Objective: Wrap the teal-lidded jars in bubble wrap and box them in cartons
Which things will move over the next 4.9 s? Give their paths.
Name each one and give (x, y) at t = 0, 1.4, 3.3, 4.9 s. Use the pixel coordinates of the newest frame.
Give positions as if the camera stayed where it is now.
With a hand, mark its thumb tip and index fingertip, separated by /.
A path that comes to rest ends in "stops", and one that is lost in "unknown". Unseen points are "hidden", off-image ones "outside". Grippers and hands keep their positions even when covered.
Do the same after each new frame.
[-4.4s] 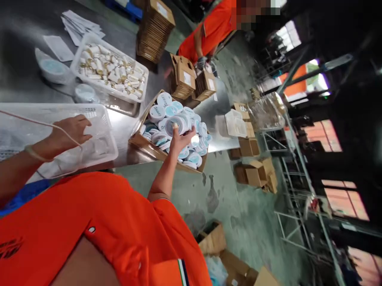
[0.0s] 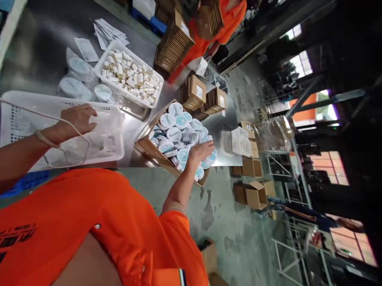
stack of teal-and-white discs: (204, 143) (46, 65) (44, 68) (44, 68)
left hand: (99, 122)/(97, 118) (82, 78)/(70, 67) (97, 119)/(102, 114) unknown
right hand: (195, 138)/(203, 132) (106, 132)/(109, 125) (108, 112)/(121, 104) (108, 151)/(107, 142)

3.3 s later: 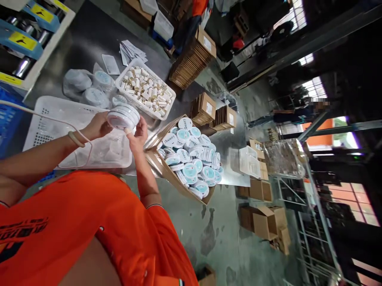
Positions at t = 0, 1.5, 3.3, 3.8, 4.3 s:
stack of teal-and-white discs: (123, 118) hidden hidden (86, 87) (86, 87)
stack of teal-and-white discs: hidden hidden (178, 159) (175, 159) (124, 136)
right hand: (123, 122)/(135, 115) (116, 157)/(116, 148) (180, 161)/(176, 150) (176, 164)/(174, 156) (121, 144)/(133, 132)

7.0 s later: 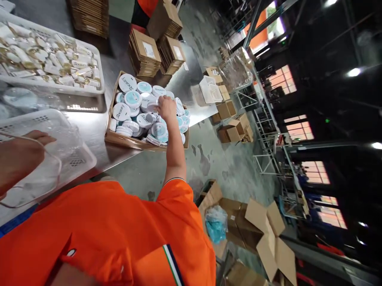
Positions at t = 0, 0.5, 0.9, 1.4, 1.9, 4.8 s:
stack of teal-and-white discs: hidden (128, 96) (105, 111) (67, 136) (25, 116) outside
left hand: (46, 148)/(57, 142) (52, 155)/(59, 145) (43, 146)/(49, 136) (57, 148)/(53, 130) (23, 126)/(8, 94) unknown
right hand: (154, 102)/(155, 103) (129, 89)/(139, 95) unknown

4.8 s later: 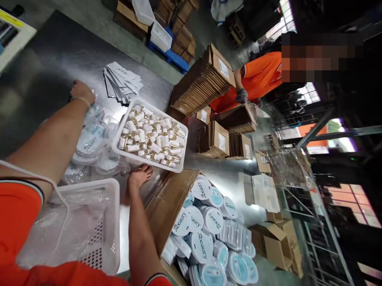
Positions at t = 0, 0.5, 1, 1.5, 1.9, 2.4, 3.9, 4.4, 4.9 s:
stack of teal-and-white discs: hidden hidden hidden hidden hidden hidden (190, 219) (125, 243) (72, 235)
clear plastic bag: hidden hidden hidden (69, 240) (89, 279) outside (75, 237) (62, 246) (55, 261)
right hand: (140, 171)/(143, 165) (140, 171)/(142, 165) (137, 171)/(140, 163) (98, 209)/(104, 215) (102, 242)/(108, 253) (117, 250)/(122, 264) (178, 226)/(195, 216) (121, 253)/(134, 231) (50, 256)/(81, 225)

